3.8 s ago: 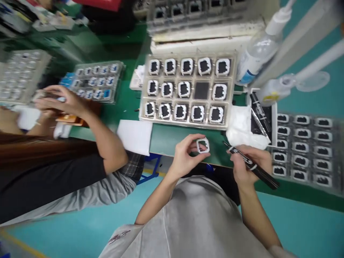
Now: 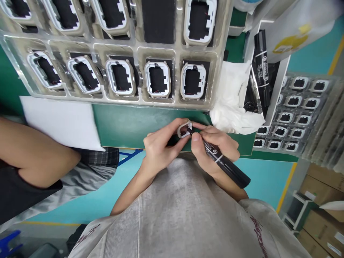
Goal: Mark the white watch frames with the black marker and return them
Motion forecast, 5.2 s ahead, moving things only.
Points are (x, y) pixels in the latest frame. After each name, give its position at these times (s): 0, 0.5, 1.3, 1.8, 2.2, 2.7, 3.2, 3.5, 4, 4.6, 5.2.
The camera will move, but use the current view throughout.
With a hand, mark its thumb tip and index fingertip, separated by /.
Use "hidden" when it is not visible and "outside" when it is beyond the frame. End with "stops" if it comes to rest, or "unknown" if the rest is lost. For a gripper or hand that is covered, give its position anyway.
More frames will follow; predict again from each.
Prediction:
black marker: (220, 159) (226, 158) (219, 156) (219, 157) (219, 157) (219, 157) (223, 158) (225, 159) (220, 156) (222, 159) (229, 166)
left hand: (189, 133)/(189, 123) (197, 142)/(188, 119) (187, 134)/(196, 116) (187, 133)/(197, 118) (187, 134)/(193, 121) (187, 134)/(194, 121) (194, 141)/(188, 115) (194, 145)/(187, 116) (191, 136)/(191, 120) (191, 136)/(196, 125) (197, 148)/(189, 120)
right hand: (191, 134)/(196, 142) (194, 140)/(203, 135) (189, 134)/(195, 138) (187, 134)/(195, 138) (185, 134)/(194, 137) (187, 133)/(194, 138) (192, 138)/(199, 142) (194, 139)/(199, 145) (187, 133)/(195, 139) (190, 134)/(195, 139) (196, 145)/(202, 152)

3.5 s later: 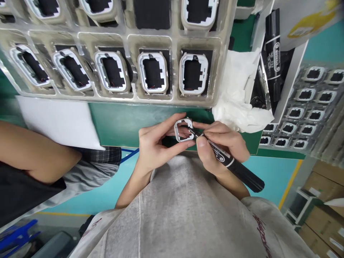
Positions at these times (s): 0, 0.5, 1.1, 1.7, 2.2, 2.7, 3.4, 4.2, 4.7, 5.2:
white watch frame: (184, 130) (185, 129) (186, 130) (185, 131) (185, 131) (186, 129) (186, 130) (168, 147) (157, 157) (139, 176)
black marker: (229, 161) (224, 157) (225, 160) (233, 168) (229, 169) (224, 160) (228, 165) (238, 165) (243, 164) (244, 167)
left hand: (195, 144)/(188, 113) (192, 135)/(191, 118) (192, 134)/(197, 123) (198, 147)/(189, 117) (196, 143)/(191, 119) (193, 135)/(192, 122) (196, 139)/(190, 119) (182, 168)/(166, 135) (173, 182)/(155, 140) (147, 218)/(144, 147)
right hand: (194, 139)/(201, 145) (188, 132)/(195, 138) (190, 133)/(196, 138) (197, 145)/(203, 153) (196, 146)/(203, 149) (190, 136)/(198, 142) (193, 140)/(200, 145) unknown

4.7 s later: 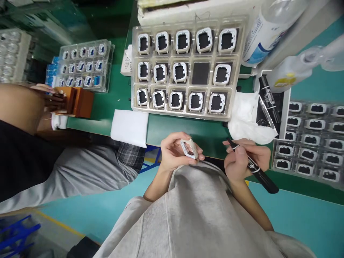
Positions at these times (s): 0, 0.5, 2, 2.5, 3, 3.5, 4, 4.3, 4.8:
white watch frame: (189, 148) (178, 156) (172, 151) (177, 152) (202, 140) (208, 140) stops
black marker: (254, 167) (253, 167) hidden (254, 164) (243, 163) (239, 158) (238, 159) stops
left hand: (198, 166)/(187, 139) (183, 178)/(181, 142) (167, 166)/(177, 138) (179, 166)/(181, 141) (215, 154)/(203, 131) (221, 153)/(209, 134) (214, 145)/(209, 134) (212, 142)/(210, 134) (210, 142)/(211, 134)

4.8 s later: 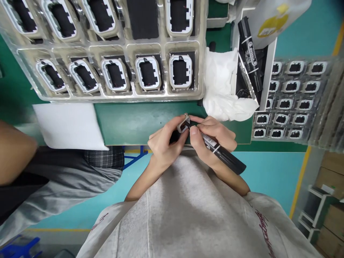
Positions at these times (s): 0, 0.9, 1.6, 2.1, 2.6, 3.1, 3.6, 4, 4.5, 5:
black marker: (217, 148) (226, 151) (226, 153) (221, 146) (222, 145) (222, 147) (221, 147) (225, 150) (225, 149) (225, 153)
left hand: (186, 127)/(185, 118) (199, 139)/(183, 116) (193, 142)/(187, 118) (191, 131)/(187, 116) (190, 128)/(191, 119) (189, 129)/(193, 119) (189, 128)/(192, 120) (199, 141)/(186, 115) (199, 144)/(188, 118) (194, 141)/(189, 120)
right hand: (188, 127)/(192, 136) (199, 136)/(202, 142) (201, 140)/(201, 142) (190, 127)/(193, 130) (192, 126)/(196, 132) (194, 127)/(196, 133) (194, 126)/(196, 134) (201, 132)/(203, 136) (200, 135)/(207, 134) (207, 140)/(208, 136)

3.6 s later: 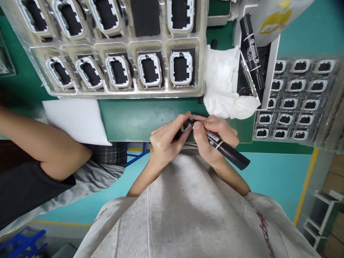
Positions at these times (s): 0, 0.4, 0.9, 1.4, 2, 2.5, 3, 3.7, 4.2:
black marker: (220, 145) (224, 146) (224, 144) (224, 148) (222, 146) (240, 152) (195, 131) (176, 126) (191, 135)
black marker cap: hidden hidden hidden hidden hidden hidden hidden (262, 69) (231, 114)
left hand: (190, 126)/(193, 117) (199, 138)/(187, 113) (199, 141)/(188, 115) (194, 138)/(190, 118) (196, 139)/(187, 114) (193, 129)/(189, 111) (198, 142)/(192, 130) (180, 128)/(179, 122) (197, 136)/(197, 126)
right hand: (194, 124)/(196, 131) (200, 128)/(202, 133) (200, 131)/(206, 130) (206, 136)/(207, 132) (200, 135)/(202, 131) (207, 134)/(215, 126) (191, 132)/(183, 132) (256, 71)/(255, 72) (239, 113)/(229, 105)

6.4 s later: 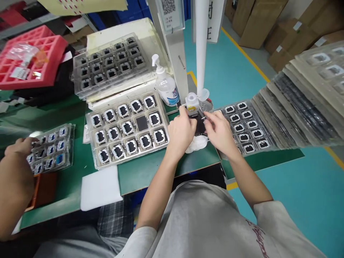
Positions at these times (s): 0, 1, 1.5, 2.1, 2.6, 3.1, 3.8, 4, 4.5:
black marker: (203, 117) (199, 127) stops
black marker: (193, 117) (181, 179) (177, 190) (213, 163) (218, 160) (191, 162) (173, 166) (172, 163) (172, 162)
black marker cap: hidden hidden (172, 190) (188, 144) hidden hidden hidden hidden hidden
left hand: (188, 119)/(189, 113) (174, 171)/(180, 175) (184, 180)/(176, 197) (193, 142)/(187, 146) (172, 163)/(171, 155) (172, 163)/(168, 154) stops
right hand: (203, 120)/(198, 116) (175, 182)/(178, 184) (177, 194)/(184, 204) (214, 160)/(206, 152) (221, 151)/(213, 149) (184, 162)/(183, 152) (166, 162)/(170, 165) stops

